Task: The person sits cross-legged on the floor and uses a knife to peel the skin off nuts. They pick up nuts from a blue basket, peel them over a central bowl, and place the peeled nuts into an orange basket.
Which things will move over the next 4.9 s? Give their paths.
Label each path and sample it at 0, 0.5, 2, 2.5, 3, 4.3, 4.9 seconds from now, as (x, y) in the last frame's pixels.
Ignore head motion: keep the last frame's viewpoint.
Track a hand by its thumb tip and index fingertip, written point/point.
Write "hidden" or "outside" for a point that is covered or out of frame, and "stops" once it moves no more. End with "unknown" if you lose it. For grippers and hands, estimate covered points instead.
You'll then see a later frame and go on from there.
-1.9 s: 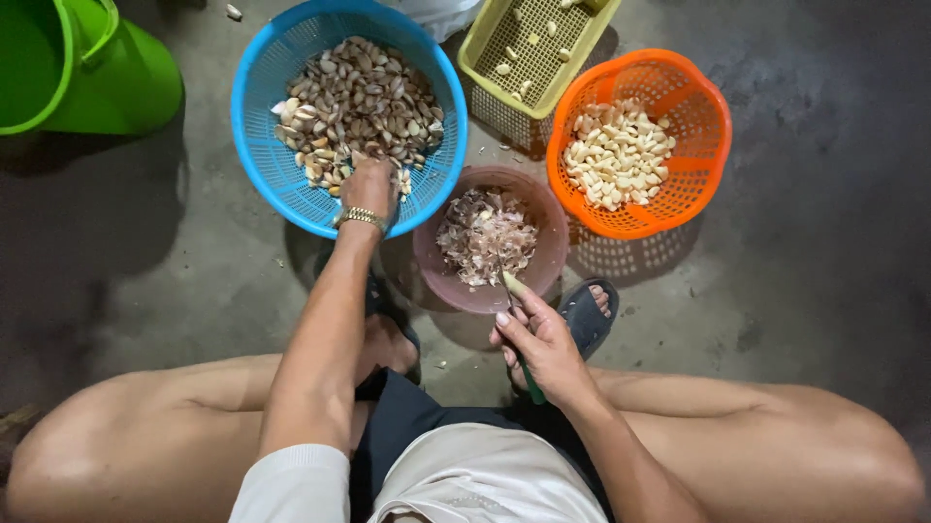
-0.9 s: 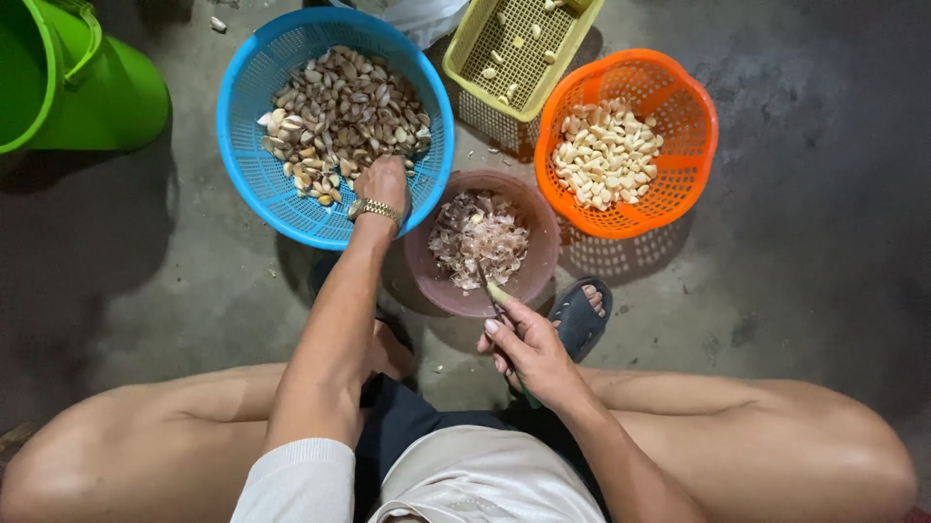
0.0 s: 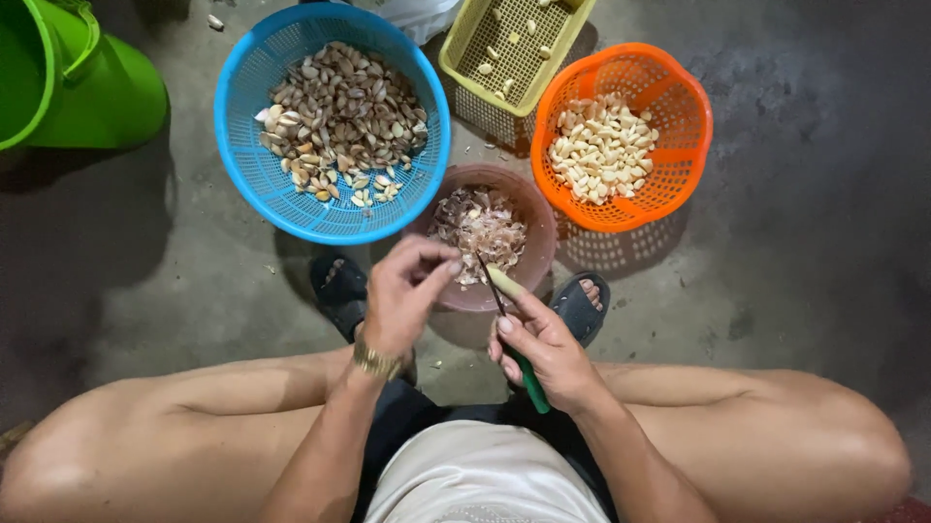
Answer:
small knife with green handle: (511, 331) (503, 349) (525, 348) (512, 353) stops
garlic clove: (455, 266) (465, 312) (472, 306) (474, 304) (478, 306) stops
left hand: (457, 270)/(457, 258) (469, 315)/(466, 310) (470, 306)/(471, 302) (480, 313)/(473, 302) stops
right hand: (506, 323)/(496, 271) (500, 365)/(486, 305) (521, 346)/(508, 295) (505, 363)/(487, 301) (505, 359)/(489, 302) (503, 369)/(490, 303) (509, 356)/(496, 299)

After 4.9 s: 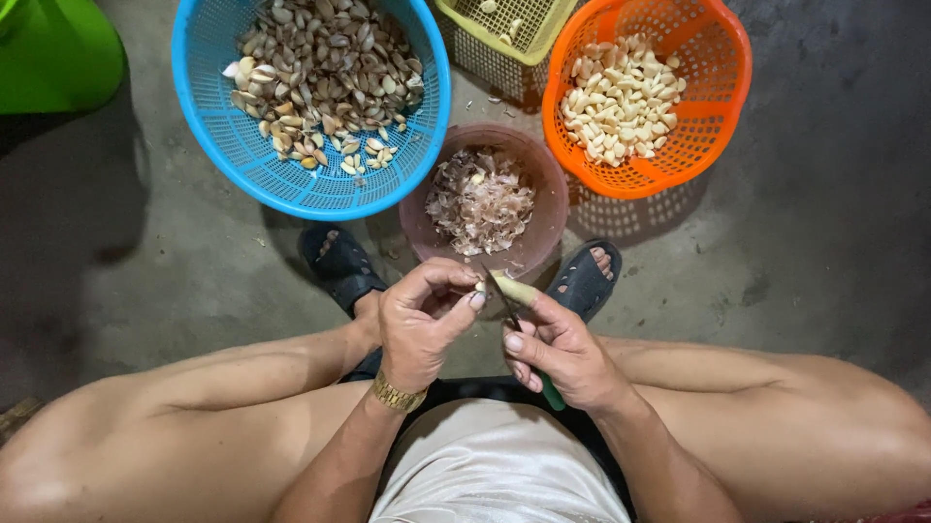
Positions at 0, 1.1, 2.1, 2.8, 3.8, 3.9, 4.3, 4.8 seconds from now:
small knife with green handle: (519, 334) (520, 333) (527, 319) (519, 335) (519, 324) (520, 323) (529, 313) (527, 310)
left hand: (483, 295)/(472, 285) (471, 287)/(473, 277) (478, 287)/(464, 274) (488, 290)/(469, 285) (476, 275)/(459, 268) (473, 273)/(456, 266) (542, 209)/(520, 193) (361, 138)/(367, 135)
right hand: (512, 337)/(497, 276) (514, 340)/(498, 277) (514, 317)/(507, 255) (504, 343)/(489, 275) (507, 327)/(502, 264) (508, 323)/(503, 263) (516, 290)/(526, 238) (514, 286)/(519, 238)

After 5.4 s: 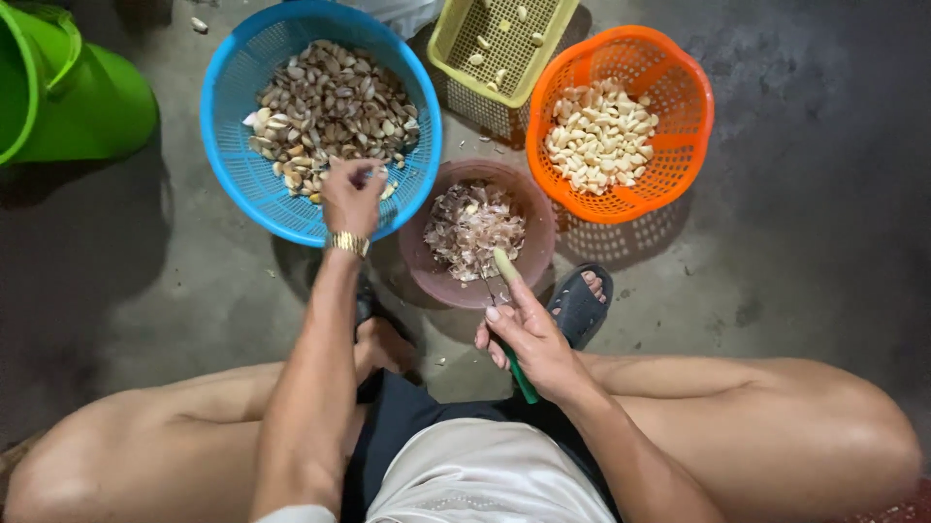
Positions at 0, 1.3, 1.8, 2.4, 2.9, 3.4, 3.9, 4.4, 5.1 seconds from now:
small knife with green handle: (505, 334) (497, 356) (494, 351) (495, 352) (500, 344) (494, 353) stops
left hand: (382, 176)/(378, 164) (469, 318)/(457, 317) (475, 320)/(460, 312) (465, 316)/(455, 300) (459, 315)/(453, 300) (462, 314)/(452, 306) (460, 311)/(448, 306) (461, 313)/(450, 309) (465, 318)/(452, 306)
right hand: (491, 312)/(498, 251) (490, 360)/(469, 304) (489, 352)/(472, 306) (486, 364)/(473, 287) (494, 346)/(479, 288) (485, 366)/(463, 296) (490, 355)/(475, 293) (489, 360)/(472, 303) (489, 366)/(469, 305)

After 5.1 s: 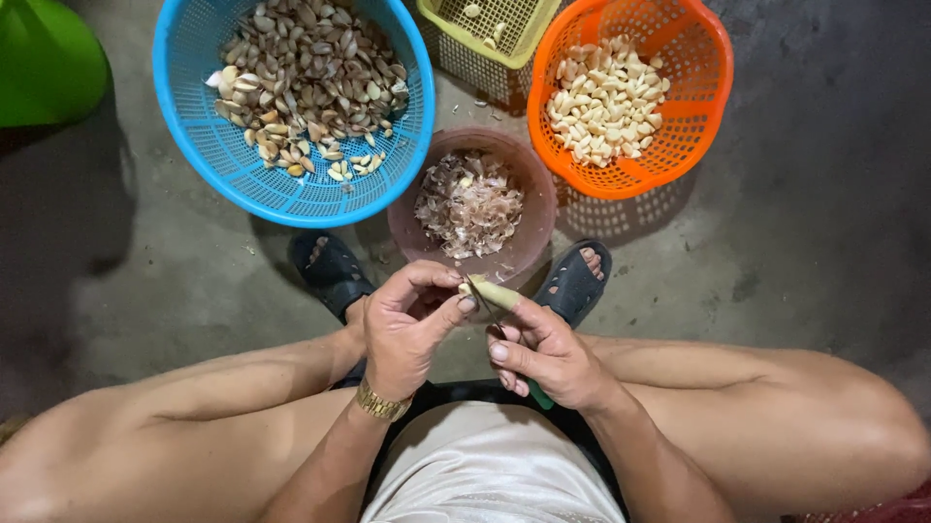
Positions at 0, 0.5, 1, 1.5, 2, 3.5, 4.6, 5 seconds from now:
small knife with green handle: (506, 340) (504, 339) (516, 321) (501, 337) (509, 328) (503, 317) (499, 342) (500, 338)
garlic clove: hidden hidden hidden hidden hidden (364, 132) (460, 298) (463, 297)
left hand: (472, 300)/(457, 286) (474, 299)/(462, 284) (445, 287)/(438, 274) (454, 284)/(440, 280) (461, 287)/(443, 281) (359, 144)/(360, 134) (463, 305)/(458, 304) (462, 300)/(458, 311)
right hand: (497, 351)/(476, 286) (493, 350)/(474, 279) (503, 319)/(496, 259) (496, 351)/(474, 281) (503, 332)/(488, 275) (486, 303)/(481, 246) (504, 362)/(472, 294) (497, 348)/(474, 289)

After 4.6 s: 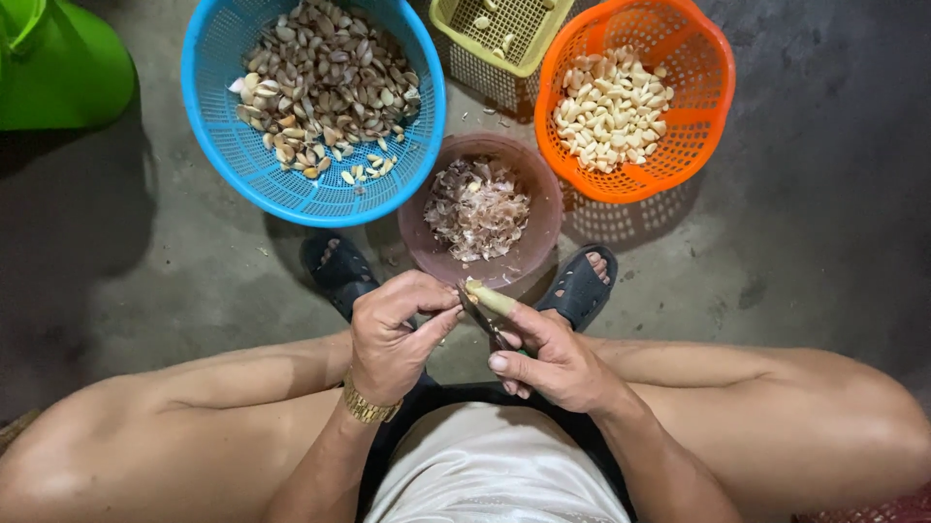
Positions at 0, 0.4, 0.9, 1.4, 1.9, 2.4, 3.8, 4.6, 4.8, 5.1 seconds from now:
small knife with green handle: (500, 343) (502, 341) (511, 327) (507, 341) (504, 340) (512, 330) (501, 339) (528, 308) (524, 320) (537, 318)
garlic clove: (463, 299) (466, 298) (474, 281) (462, 285) (471, 296) (464, 295) (463, 298) (457, 266) (470, 267) (487, 268)
left hand: (465, 306)/(460, 305) (465, 301)/(461, 311) (467, 293)/(460, 278) (458, 287)/(459, 271) (469, 302)/(462, 284) (466, 298)/(459, 284) (458, 298)/(446, 289) (450, 269)/(442, 257) (462, 266)/(457, 252) (479, 266)/(476, 250)
right hand: (505, 363)/(474, 296) (499, 350)/(477, 292) (502, 320)/(487, 280) (500, 348)/(482, 293) (497, 356)/(478, 280) (506, 336)/(491, 273) (496, 349)/(477, 286) (519, 300)/(518, 245) (512, 313)/(508, 250) (526, 312)/(521, 246)

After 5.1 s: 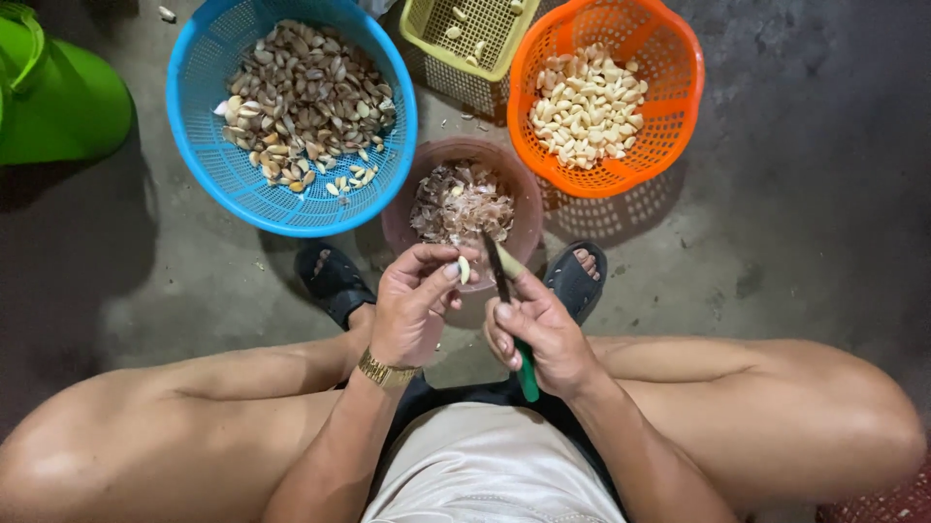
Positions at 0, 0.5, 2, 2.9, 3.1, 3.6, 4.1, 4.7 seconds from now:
small knife with green handle: (509, 314) (517, 312) (467, 275) (464, 443) (567, 334) (549, 280) (504, 297) (510, 302)
pink plastic bowl of peels: (463, 215) (463, 215) (433, 229) (467, 210) stops
left hand: (454, 267)/(451, 253) (476, 124)/(474, 113) (364, 188)/(370, 177) (526, 326)/(528, 313) (517, 343)/(508, 351) (500, 331)/(496, 346) (482, 308)/(480, 320) (472, 298)/(466, 309)
right hand: (498, 308)/(491, 244) (504, 301)/(507, 257) (452, 271)/(453, 231) (437, 427)/(405, 364) (556, 327)/(542, 294) (525, 271)/(514, 274) (482, 289)/(468, 249) (492, 290)/(490, 232)

